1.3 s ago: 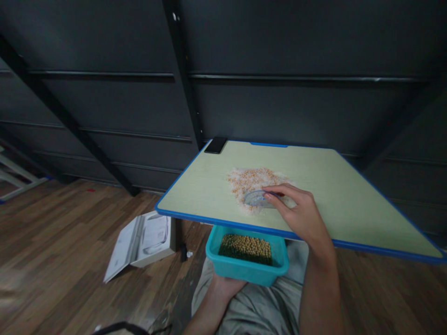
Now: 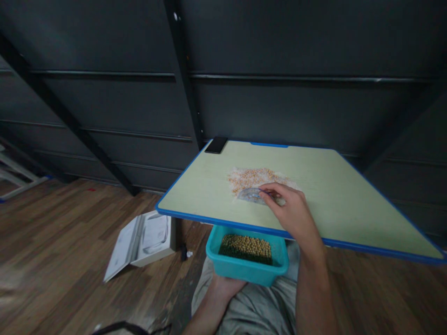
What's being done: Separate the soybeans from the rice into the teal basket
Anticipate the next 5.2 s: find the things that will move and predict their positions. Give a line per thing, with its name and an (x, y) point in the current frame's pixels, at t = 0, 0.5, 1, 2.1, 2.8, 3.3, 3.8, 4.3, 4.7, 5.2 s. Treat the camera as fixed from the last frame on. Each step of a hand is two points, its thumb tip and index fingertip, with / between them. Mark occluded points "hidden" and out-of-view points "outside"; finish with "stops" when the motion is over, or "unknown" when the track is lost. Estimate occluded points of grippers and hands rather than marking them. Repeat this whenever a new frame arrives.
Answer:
clear plastic protractor: (254, 195) (259, 191) (253, 194) (249, 200) (245, 215) (251, 200) (257, 189) (256, 193) (255, 198) (254, 196)
left hand: (232, 241)/(241, 234) (233, 241)/(241, 240) (235, 242)/(241, 241) (236, 240)/(244, 232) (239, 235)/(250, 227) (234, 242)/(241, 238) (233, 242)/(240, 236) (235, 242)/(243, 238) (234, 240)/(243, 234) (234, 241)/(243, 233)
right hand: (262, 194)/(257, 192) (268, 190)/(263, 186) (262, 192)/(256, 188) (257, 197)/(251, 194) (255, 211)/(250, 207) (260, 198)/(255, 197) (268, 190)/(264, 186) (265, 192)/(260, 188) (264, 195)/(258, 191) (263, 194)/(258, 191)

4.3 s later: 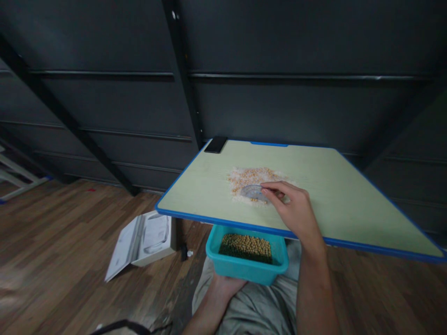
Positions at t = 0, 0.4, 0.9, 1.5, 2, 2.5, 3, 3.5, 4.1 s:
clear plastic protractor: (256, 193) (255, 197) (254, 196) (250, 202) (248, 211) (253, 196) (254, 193) (252, 200) (249, 205)
left hand: (235, 242)/(243, 238) (235, 240)/(243, 234) (234, 241)/(243, 232) (234, 239)/(243, 229) (235, 239)/(245, 229) unknown
right hand: (266, 191)/(260, 188) (264, 194)/(258, 191) (263, 194)/(258, 191) (259, 199)/(254, 197) (257, 206)/(252, 204) (263, 194)/(258, 192) (264, 192)/(258, 190) (262, 196)/(256, 195) (259, 201)/(253, 199)

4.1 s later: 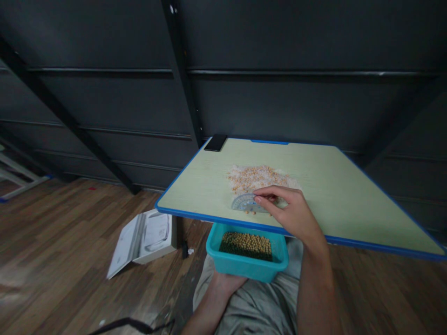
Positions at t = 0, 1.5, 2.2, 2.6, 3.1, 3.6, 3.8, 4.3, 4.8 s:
clear plastic protractor: (249, 203) (248, 213) (255, 200) (249, 205) (247, 209) (246, 213) (249, 207) (247, 210) (246, 212)
right hand: (259, 199)/(253, 198) (257, 209)/(253, 206) (264, 197)/(258, 195) (258, 202)/(253, 200) (257, 206)/(251, 203) (257, 208)/(251, 206) (258, 203)/(252, 201) (256, 207)/(251, 205) (256, 207)/(251, 205)

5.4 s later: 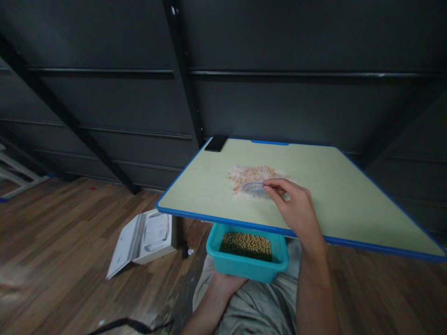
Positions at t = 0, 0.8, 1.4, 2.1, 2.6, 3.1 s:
clear plastic protractor: (256, 190) (271, 154) (264, 164) (260, 168) (258, 175) (257, 178)
right hand: (266, 189)/(262, 186) (276, 151)/(272, 149) (267, 160)/(263, 160) (266, 165)/(261, 165) (266, 171)/(259, 170) (266, 173)/(258, 171)

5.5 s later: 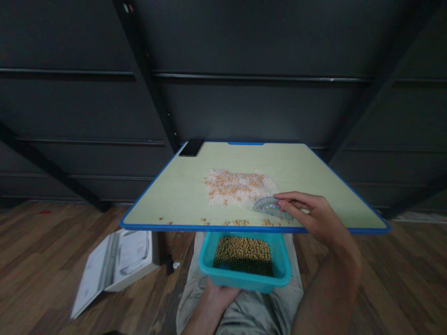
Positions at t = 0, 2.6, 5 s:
clear plastic protractor: (272, 207) (267, 200) (229, 214)
left hand: (234, 252)/(233, 246) (226, 245)/(230, 239) unknown
right hand: (280, 203)/(274, 200) (276, 197)/(270, 190) (238, 210)/(229, 206)

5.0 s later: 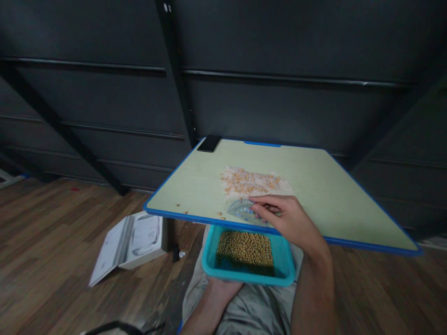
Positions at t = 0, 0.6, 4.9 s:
clear plastic protractor: (246, 210) (218, 208) (231, 209)
teal plastic basket: hidden (217, 250) (235, 254)
right hand: (255, 208)/(246, 203) (226, 203)/(218, 199) (239, 204)/(231, 199)

